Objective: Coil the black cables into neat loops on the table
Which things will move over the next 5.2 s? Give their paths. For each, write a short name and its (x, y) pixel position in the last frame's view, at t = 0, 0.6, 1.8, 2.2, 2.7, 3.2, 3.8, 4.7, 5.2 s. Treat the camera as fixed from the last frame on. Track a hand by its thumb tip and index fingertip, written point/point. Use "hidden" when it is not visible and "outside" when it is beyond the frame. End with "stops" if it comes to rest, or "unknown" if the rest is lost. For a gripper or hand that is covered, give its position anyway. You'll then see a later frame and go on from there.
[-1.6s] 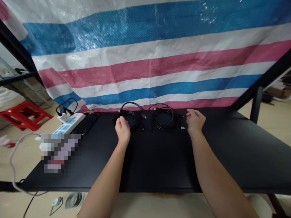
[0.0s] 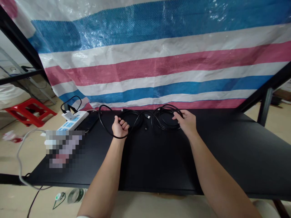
black cable: (148, 116) (146, 115) (163, 115) (154, 120) (142, 120) (129, 114) (129, 120) (127, 118) (130, 118)
left hand: (116, 115)/(118, 120) (122, 116)/(125, 120) (147, 123)/(144, 128) (146, 117)/(144, 123) (129, 111)/(130, 117) unknown
right hand: (172, 112)/(176, 115) (155, 119)/(164, 117) (174, 112)/(179, 120) (165, 114)/(170, 123) (147, 118)/(152, 125) (138, 108)/(137, 115) (139, 116)/(138, 114) (139, 115)/(136, 115) (152, 114)/(149, 114)

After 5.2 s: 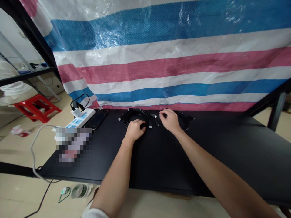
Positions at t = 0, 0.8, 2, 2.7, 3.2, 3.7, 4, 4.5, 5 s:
black cable: (176, 121) (176, 119) (176, 119) (174, 121) (168, 136) (165, 122) (159, 117) (163, 117) (161, 114)
left hand: (144, 127)/(146, 123) (141, 122)/(141, 120) (140, 120)/(139, 116) (155, 120)/(150, 129) (140, 111)/(138, 125) (127, 109)/(130, 123) (111, 112)/(118, 123) (117, 110)/(121, 122) (120, 109)/(124, 120)
right hand: (160, 114)/(157, 114) (166, 124)/(164, 123) (189, 114)/(191, 114) (209, 113)/(199, 113) (181, 124)/(179, 123) (191, 116)/(193, 117) (210, 108)/(206, 115) (199, 113)/(203, 115) (189, 111)/(190, 117)

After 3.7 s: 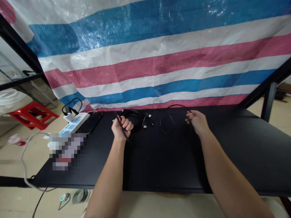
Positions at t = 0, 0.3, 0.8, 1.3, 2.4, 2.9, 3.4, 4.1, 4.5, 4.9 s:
black cable: (159, 121) (153, 116) (156, 116) (154, 113) (162, 115) (155, 122) (159, 121) (149, 124) (143, 118) (128, 115)
left hand: (118, 112)/(122, 125) (102, 115)/(109, 126) (108, 112)/(113, 125) (111, 112)/(116, 122) (135, 115)/(133, 127) (135, 116)/(137, 123) (144, 119)/(145, 116) (141, 117)/(138, 119) (135, 119)/(129, 112) (122, 120)/(117, 115)
right hand: (184, 113)/(186, 114) (202, 104)/(198, 111) (190, 110)/(194, 112) (180, 108)/(182, 114) (183, 109)/(178, 120) (163, 122)/(170, 126) (167, 113)/(172, 122) (156, 122)/(159, 126) (152, 117)/(151, 122) (137, 113)/(137, 116)

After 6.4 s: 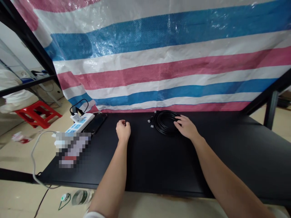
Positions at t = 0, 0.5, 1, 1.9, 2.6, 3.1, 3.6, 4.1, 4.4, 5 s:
black cable: (167, 121) (172, 120) (173, 120) (174, 117) (169, 116) (160, 116) (154, 119) (155, 120) (158, 117) (154, 121)
bundle of coiled black cables: (166, 124) (173, 121) stops
left hand: (126, 123)/(126, 121) (132, 125)/(134, 124) (131, 131)/(133, 128) (135, 131)/(138, 130) (149, 124)/(150, 124) (125, 112)/(127, 122) (120, 114)/(124, 122) (124, 118)/(128, 121) (119, 118)/(120, 120) (115, 117)/(117, 121)
right hand: (173, 122)/(174, 126) (184, 118)/(182, 120) (187, 119)/(183, 120) (187, 116)/(187, 116) (183, 119)/(184, 117) (197, 117)/(196, 116) (185, 120)/(183, 118) (188, 121)/(188, 120) (197, 112)/(197, 116) (197, 116)/(190, 110)

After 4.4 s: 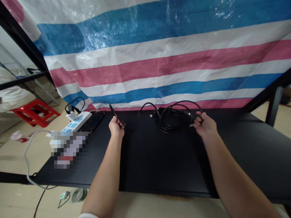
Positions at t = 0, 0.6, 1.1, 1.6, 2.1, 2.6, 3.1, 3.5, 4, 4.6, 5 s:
black cable: (157, 115) (152, 119) (151, 118) (158, 114) (169, 114) (162, 124) (155, 125) (148, 125) (136, 126) (135, 121) (137, 120)
left hand: (116, 117)/(116, 119) (112, 116)/(114, 119) (114, 116)/(116, 118) (119, 111)/(122, 116) (138, 114)/(139, 122) (144, 115)/(141, 126) (140, 114)/(139, 116) (138, 113)/(137, 120) (129, 124)/(128, 119) (137, 133)/(142, 128) (139, 130)/(144, 128)
right hand: (197, 109)/(197, 114) (197, 114)/(190, 107) (175, 120)/(186, 118) (180, 112)/(179, 118) (174, 114)/(182, 122) (183, 116)/(176, 127) (158, 122)/(163, 125) (155, 124)/(156, 125) (145, 125)/(144, 125) (153, 114)/(156, 115) (181, 113)/(180, 115)

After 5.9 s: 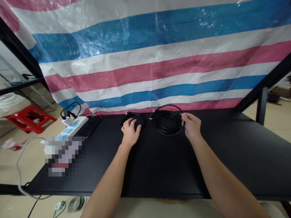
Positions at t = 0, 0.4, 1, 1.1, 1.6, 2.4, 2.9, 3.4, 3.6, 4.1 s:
black cable: (168, 119) (164, 121) (158, 120) (157, 119) (151, 117) (152, 117) (151, 118) (150, 118) (148, 118) (151, 114)
left hand: (139, 126)/(138, 121) (144, 125)/(143, 125) unknown
right hand: (180, 112)/(179, 116) (183, 113)/(179, 117) (181, 121)/(181, 121) (183, 119)/(183, 118) (186, 116)/(184, 115) (180, 120)/(180, 120) (201, 108)/(199, 113) (172, 122)/(178, 119) (166, 122)/(173, 123) unknown

